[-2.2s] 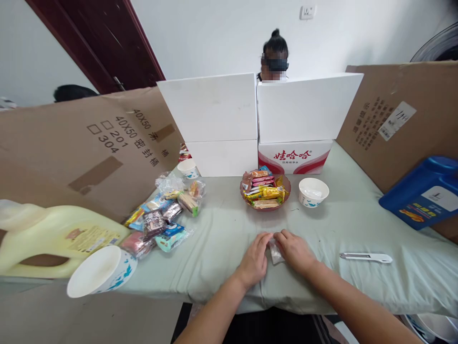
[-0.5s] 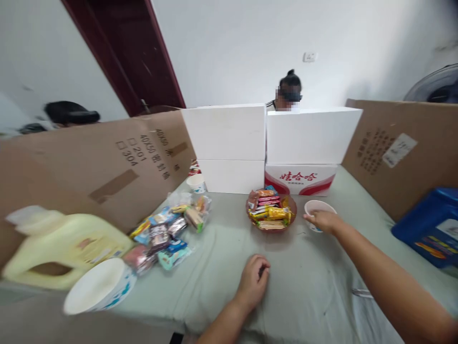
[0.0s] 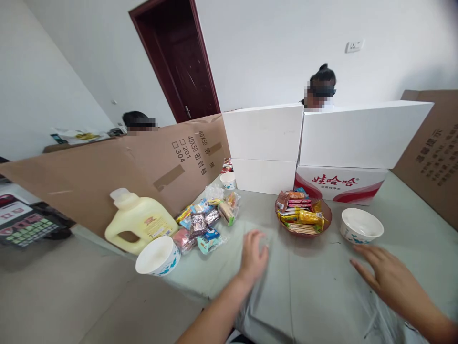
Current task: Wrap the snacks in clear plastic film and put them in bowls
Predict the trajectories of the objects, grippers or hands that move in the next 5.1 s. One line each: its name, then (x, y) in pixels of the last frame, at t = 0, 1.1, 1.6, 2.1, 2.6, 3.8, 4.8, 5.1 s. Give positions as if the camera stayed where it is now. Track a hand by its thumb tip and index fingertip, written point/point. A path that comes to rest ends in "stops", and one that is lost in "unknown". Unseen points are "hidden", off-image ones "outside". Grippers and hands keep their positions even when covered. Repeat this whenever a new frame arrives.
green-edged cracker packet: (227, 211) (311, 295) (304, 295) (321, 302) (320, 299) (320, 290) (302, 221) (302, 221)
clear plastic film sheet: (227, 211) (317, 295) (310, 292) (325, 304) (305, 290) (322, 320) (308, 300) (301, 309)
left hand: (263, 245)/(265, 236) (307, 285)/(310, 282) (301, 302)/(297, 275) (304, 292)/(308, 291) (265, 267)/(264, 260) (304, 318)/(302, 270) (302, 306)/(296, 272) (273, 293)/(274, 288)
right hand: (352, 263)/(353, 247) outside/(419, 322) (323, 306)/(306, 290) (388, 321)/(385, 299) (359, 318)/(346, 311) (340, 315)/(318, 279) outside/(314, 303) outside/(353, 343)

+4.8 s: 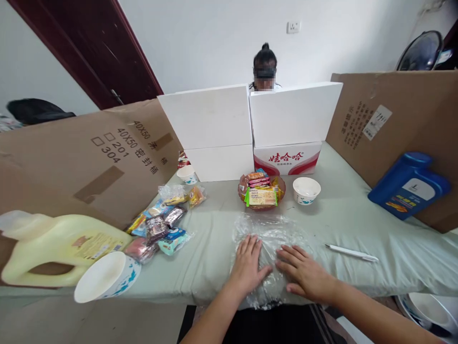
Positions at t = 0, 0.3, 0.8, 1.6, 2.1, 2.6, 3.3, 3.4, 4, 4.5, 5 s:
clear plastic film sheet: (270, 258) (264, 267) (267, 269) (254, 261) (262, 260) (265, 263) (268, 265) (265, 266) (257, 268) (259, 262) (258, 260)
left hand: (268, 264)/(262, 240) (241, 264)/(242, 259) (248, 307)/(253, 280) (223, 247)/(224, 250) (269, 267)/(269, 252) (272, 274)/(266, 255) (239, 245)/(237, 241) (232, 240)/(233, 238) (233, 234)/(235, 236) (236, 239)/(238, 238) (234, 239)/(236, 240)
right hand: (286, 284)/(275, 258) (316, 307)/(302, 274) (313, 288)/(305, 293) (284, 243)/(282, 249) (283, 245)/(284, 235) (273, 250)/(271, 247) (300, 266)/(297, 265) (302, 259)/(298, 259) (286, 253)/(287, 242) (288, 238)/(285, 240) (291, 243)/(288, 242)

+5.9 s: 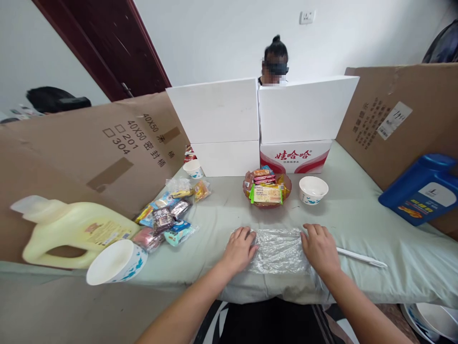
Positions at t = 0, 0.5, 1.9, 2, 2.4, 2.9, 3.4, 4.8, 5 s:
clear plastic film sheet: (278, 251) (262, 247) (277, 255) (277, 254) (278, 253) (276, 251) (278, 263) (281, 252) (281, 250)
left hand: (256, 246)/(257, 235) (241, 233)/(245, 223) (239, 242)/(242, 242) (240, 241)/(242, 241) (250, 240)/(252, 241) (278, 266)/(276, 241) (269, 258)/(267, 251) (278, 254)/(282, 254) (276, 244)/(281, 245)
right hand: (300, 233)/(300, 228) (270, 266)/(267, 243) (312, 253)/(311, 257) (312, 252)/(312, 256) (309, 249)/(312, 254) (287, 262)/(286, 240) (314, 299)/(299, 287) (281, 232)/(277, 228) (281, 231)/(279, 225)

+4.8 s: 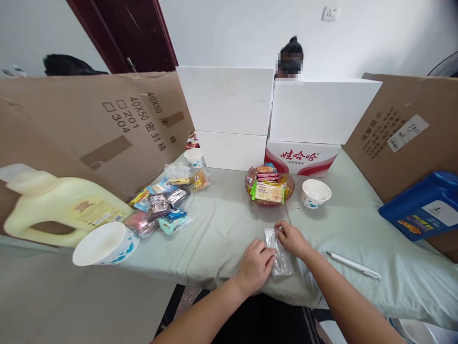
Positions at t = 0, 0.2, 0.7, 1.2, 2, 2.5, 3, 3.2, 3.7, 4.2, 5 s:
orange-red snack packet: (201, 179) (201, 179) (201, 179) (201, 179) (201, 179) (201, 179) (201, 179) (201, 179) (201, 179) (220, 194) (270, 234)
clear plastic film sheet: (278, 252) (277, 250) (275, 248) (277, 251) (272, 239) (273, 236) (316, 182) hidden hidden hidden hidden
clear plastic film sheet: (202, 179) (202, 179) (202, 179) (202, 179) (202, 179) (202, 179) (202, 179) (202, 179) (202, 179) (222, 195) (271, 233)
left hand: (275, 255)/(278, 254) (273, 244)/(278, 245) (272, 244)/(281, 239) (271, 245)/(281, 240) (267, 240)/(274, 232) (269, 241)/(272, 229) (262, 235)/(266, 230) (264, 238)/(268, 235) (222, 191)/(219, 182) (222, 186)/(220, 182) (259, 234)/(267, 227)
right hand: (279, 232)/(275, 228) (279, 231)/(278, 225) (274, 280)/(272, 255) (285, 285)/(277, 275) (277, 232)/(276, 233) (280, 237)/(276, 234) (314, 191)/(312, 189) (304, 186)/(306, 180) (321, 227)/(320, 225) (321, 247)/(323, 243) (337, 257)/(330, 251)

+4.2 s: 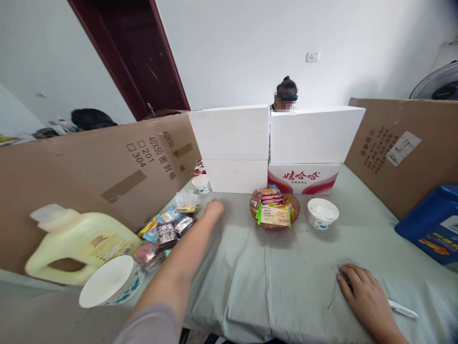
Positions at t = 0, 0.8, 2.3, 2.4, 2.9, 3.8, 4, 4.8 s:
orange-red snack packet: (227, 221) (281, 264) (281, 274) (281, 274) (275, 271) (274, 198) stops
white utility knife: (397, 307) (393, 305) (361, 284) stops
clear plastic film sheet: (229, 221) (283, 263) (292, 295) (287, 296) (279, 299) (273, 266) (270, 266) (280, 287)
left hand: (229, 212)/(226, 208) (269, 264)/(276, 255) (253, 321)/(265, 320) (269, 317)/(281, 309) (262, 276)/(270, 269) (269, 287)/(268, 262) (270, 286)/(268, 261) (259, 286)/(260, 274)
right hand: (340, 277)/(341, 271) (361, 289)/(352, 281) (334, 336)/outside (322, 323)/(309, 328) (285, 293)/(273, 276) (282, 205)/(277, 197) (274, 248)/(268, 233) (293, 308)/(292, 314)

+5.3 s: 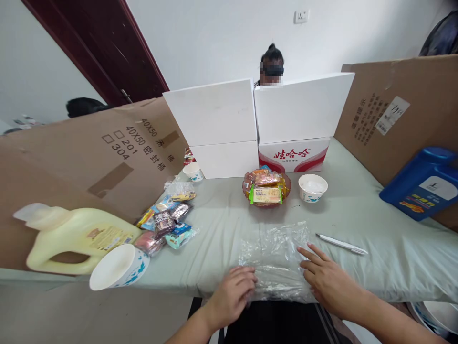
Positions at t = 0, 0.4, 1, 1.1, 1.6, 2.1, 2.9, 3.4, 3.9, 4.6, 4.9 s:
left hand: (251, 294)/(260, 294) (241, 252)/(240, 249) (241, 249)/(241, 250) (242, 248)/(241, 250) (279, 275)/(282, 260) (276, 278)/(279, 250) (283, 274)/(289, 254) (285, 277)/(290, 255) (263, 272)/(268, 257) (236, 246)/(238, 248) (240, 242)/(239, 244)
right hand: (316, 288)/(305, 289) (312, 266)/(310, 265) (319, 260)/(316, 248) (320, 262)/(317, 249) (320, 263)/(317, 252) (278, 275)/(280, 250) (321, 285)/(320, 268) (336, 299)/(323, 293) (318, 295)/(299, 279) (313, 258)/(310, 259) (311, 253)/(310, 245)

